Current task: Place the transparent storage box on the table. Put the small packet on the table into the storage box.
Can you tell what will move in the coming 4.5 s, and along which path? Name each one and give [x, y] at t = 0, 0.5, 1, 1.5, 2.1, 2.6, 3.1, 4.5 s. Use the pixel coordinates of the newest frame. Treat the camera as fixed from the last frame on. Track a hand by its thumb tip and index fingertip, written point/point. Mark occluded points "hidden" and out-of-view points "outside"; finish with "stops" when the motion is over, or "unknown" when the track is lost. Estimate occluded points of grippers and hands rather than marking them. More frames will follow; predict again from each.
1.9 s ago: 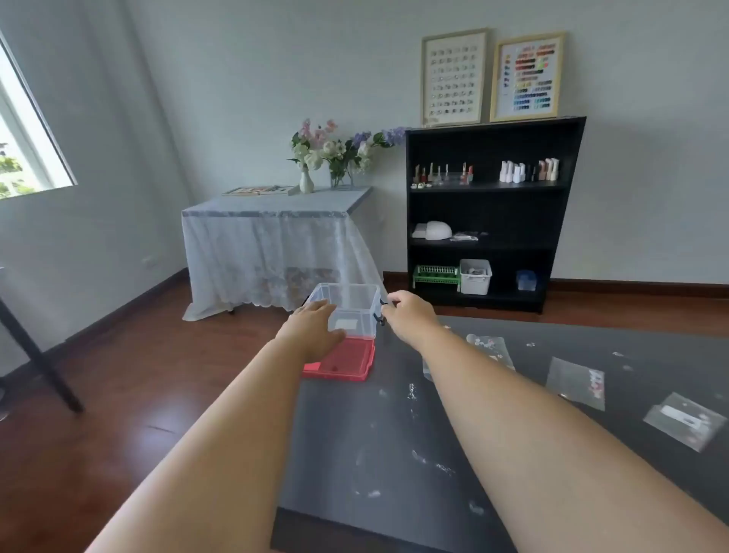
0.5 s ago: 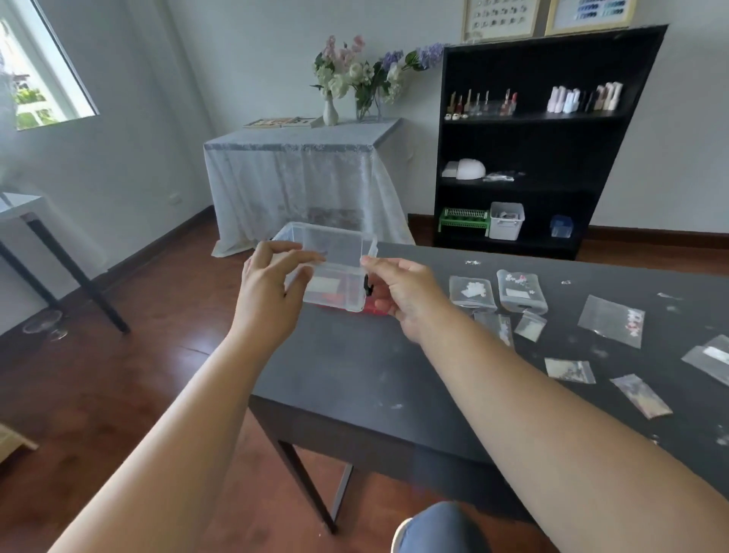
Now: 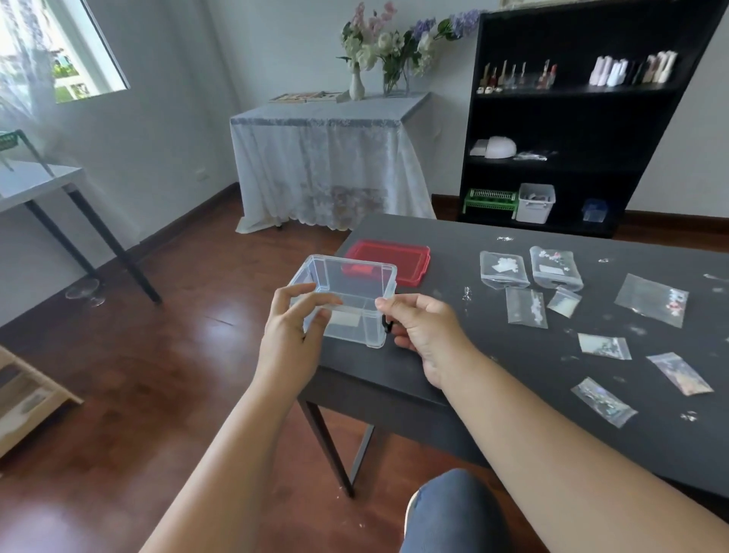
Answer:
clear packet of white pieces: [503, 269] [503, 269] [503, 269] [508, 264] [513, 259] [507, 236] [366, 247] hidden
flat clear packet with red and white beads: [653, 300] [653, 300] [653, 300] [653, 300] [641, 293] [624, 290] [552, 239] [343, 319]
left hand: [325, 307]/[340, 301] [321, 319]/[330, 291] [519, 354]/[534, 335] [545, 279]/[531, 263] [514, 269]/[484, 241] [491, 235]/[496, 214] [340, 244]/[366, 226] [321, 299]/[317, 307]
right hand: [375, 302]/[384, 305] [404, 290]/[404, 301] [644, 336]/[637, 323] outside [634, 301]/[678, 285] [628, 302]/[653, 266] [557, 243]/[558, 234] [366, 284]/[350, 278]

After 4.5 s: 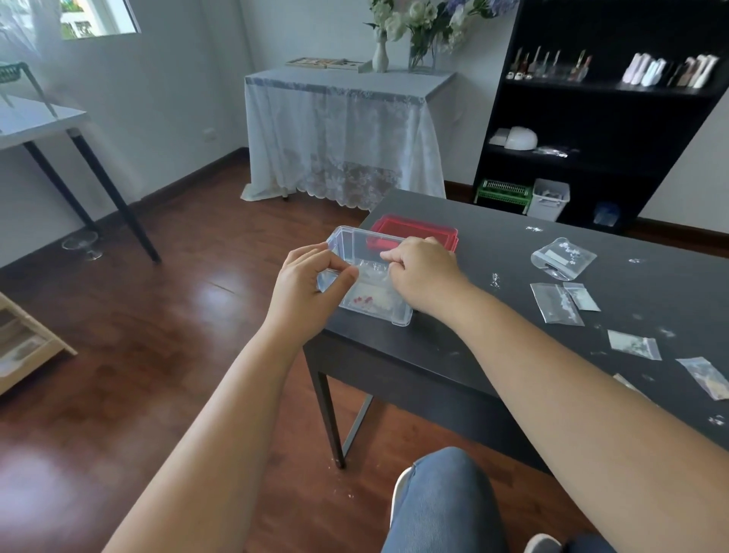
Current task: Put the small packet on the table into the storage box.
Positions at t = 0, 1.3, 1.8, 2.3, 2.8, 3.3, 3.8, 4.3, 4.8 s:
thick clear packet of mixed charms: [563, 259] [558, 257] [559, 259] [548, 258] [502, 215] [383, 250] hidden hidden hidden
grey translucent packet: [557, 303] [548, 304] [562, 298] [600, 292] [606, 268] [495, 240] [404, 235] [369, 262] hidden
left hand: [354, 269]/[348, 277] [560, 251]/[534, 232] [543, 261]/[542, 265] [572, 277]/[524, 238] [495, 208]/[511, 203] [374, 239]/[399, 227] [380, 254]/[401, 248] [334, 252]/[353, 231] [330, 255]/[359, 240]
right hand: [399, 258]/[381, 251] [542, 305]/[563, 289] [560, 308]/[563, 276] [591, 298]/[591, 278] [596, 269]/[600, 270] [492, 240]/[499, 213] [405, 235]/[410, 219] [374, 261]/[383, 276] [384, 277]/[371, 251]

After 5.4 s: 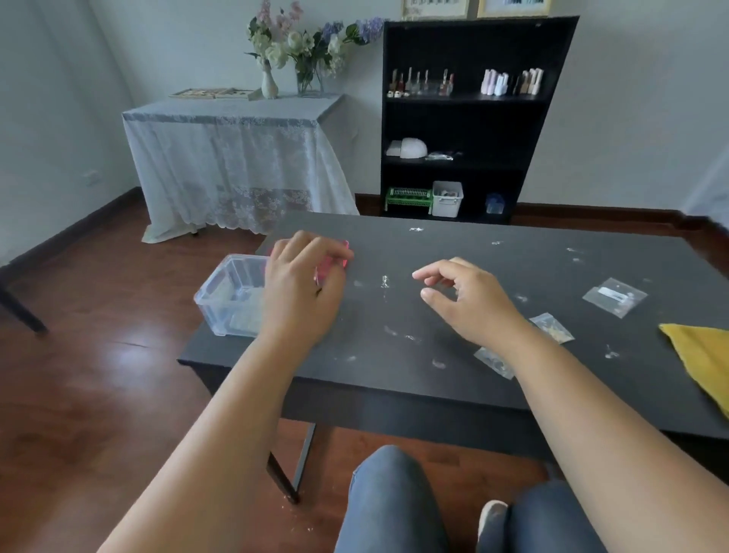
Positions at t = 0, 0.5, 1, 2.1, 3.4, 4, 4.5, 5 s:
small packet of pale yellow pieces: [503, 313] [503, 313] [503, 313] hidden hidden [502, 312] [491, 308] [455, 286]
small packet of orange pieces: [552, 328] [552, 328] [552, 328] [552, 328] [552, 328] [550, 325] [544, 312] [536, 311]
clear packet with white label: [615, 296] [606, 296] [605, 290] [308, 225] hidden hidden hidden hidden
left hand: [333, 259]/[347, 257] [511, 366]/[511, 341] [506, 368]/[503, 349] [255, 278]/[273, 268] [325, 263]/[339, 255] [504, 323]/[505, 314] [493, 317]/[495, 305] [464, 297]/[475, 278]
right hand: [425, 290]/[413, 278] [618, 298]/[608, 274] [612, 305]/[589, 289] [325, 220]/[312, 212] [427, 275]/[410, 272] [547, 323]/[549, 299] [546, 320]/[540, 290] [536, 320]/[532, 297]

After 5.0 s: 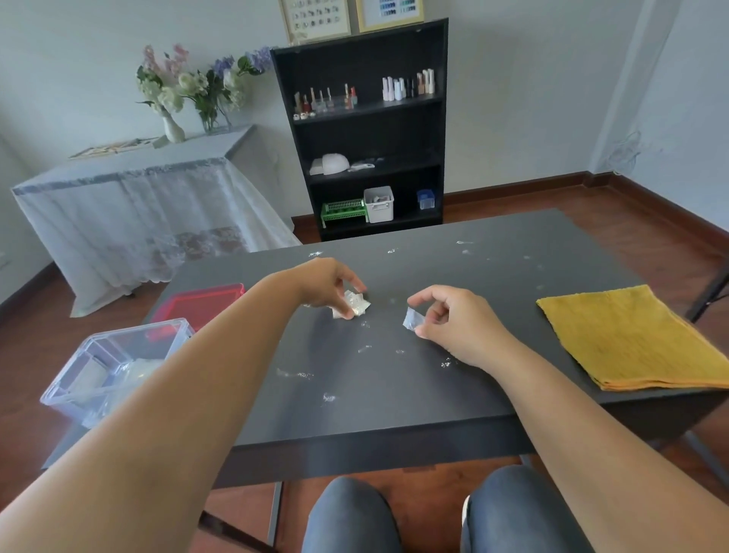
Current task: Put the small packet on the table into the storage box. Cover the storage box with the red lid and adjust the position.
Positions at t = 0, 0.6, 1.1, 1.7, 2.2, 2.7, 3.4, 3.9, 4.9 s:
red lid: [197, 309] [197, 309] [197, 309] [197, 309] [197, 309] [189, 313] [92, 312] [111, 354] [117, 357]
tiny packet of cream beads: [357, 302] [330, 307] [171, 297] hidden hidden hidden hidden hidden hidden
small packet of pale yellow pieces: [347, 308] [326, 311] [168, 301] hidden hidden hidden hidden hidden hidden
small packet of orange pieces: [415, 319] [403, 319] [281, 312] [132, 341] hidden hidden hidden hidden hidden
left hand: [356, 318]/[366, 294] [342, 320]/[324, 304] [191, 307]/[157, 298] [110, 366]/[97, 347] [106, 328]/[111, 327] [153, 288]/[158, 311] [35, 321]/[67, 312] [63, 369]/[62, 344] [75, 369]/[88, 369]
right hand: [418, 327]/[407, 306] [409, 326]/[394, 306] [294, 313]/[282, 308] [155, 335]/[140, 337] [200, 303]/[187, 298] [216, 298]/[227, 290] [145, 295]/[141, 288] [154, 357]/[142, 356] [155, 365]/[186, 353]

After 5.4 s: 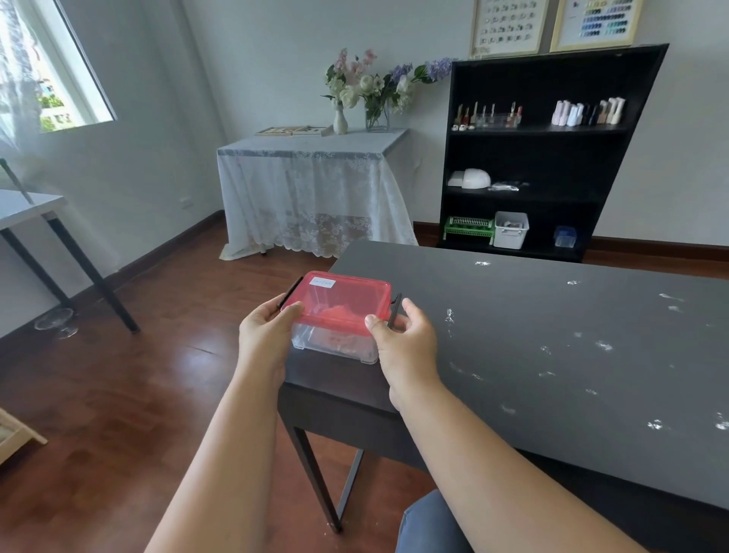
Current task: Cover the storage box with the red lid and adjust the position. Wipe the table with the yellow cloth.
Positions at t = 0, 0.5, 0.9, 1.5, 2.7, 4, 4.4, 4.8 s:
transparent storage box: [337, 326] [343, 312] [370, 266] [383, 242] stops
red lid: [338, 301] [345, 290] [371, 246] [385, 225] stops
left hand: [299, 307]/[293, 296] [309, 295]/[302, 285] [343, 245]/[347, 243] [357, 221]/[351, 223] [582, 415]/[585, 397] [625, 402]/[598, 370] [635, 400]/[599, 368] [632, 399]/[594, 353]
right hand: [368, 315]/[404, 297] [379, 302]/[392, 284] [399, 252]/[407, 246] [409, 227]/[419, 222] outside outside [653, 320]/[634, 301] outside

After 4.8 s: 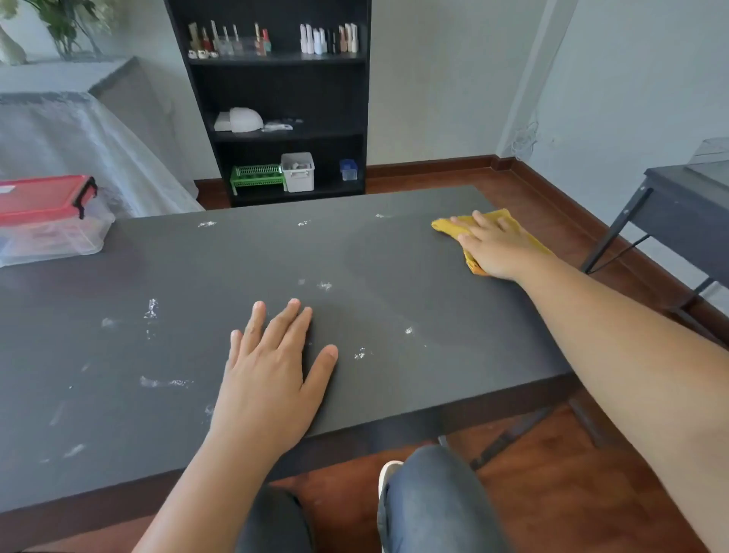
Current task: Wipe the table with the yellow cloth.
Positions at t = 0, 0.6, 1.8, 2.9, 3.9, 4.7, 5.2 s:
yellow cloth: [490, 242] [346, 235] [423, 347] [163, 343] [83, 360] [199, 366] [272, 319]
left hand: [330, 343]/[307, 301] [324, 344]/[301, 308] [143, 385]/[155, 343] outside outside [5, 372]/[24, 342] [70, 356]/[80, 332]
right hand: [471, 231]/[456, 215] [324, 234]/[319, 219] [376, 345]/[363, 311] [91, 361]/[79, 337] outside [118, 383]/[123, 339] [206, 328]/[214, 294]

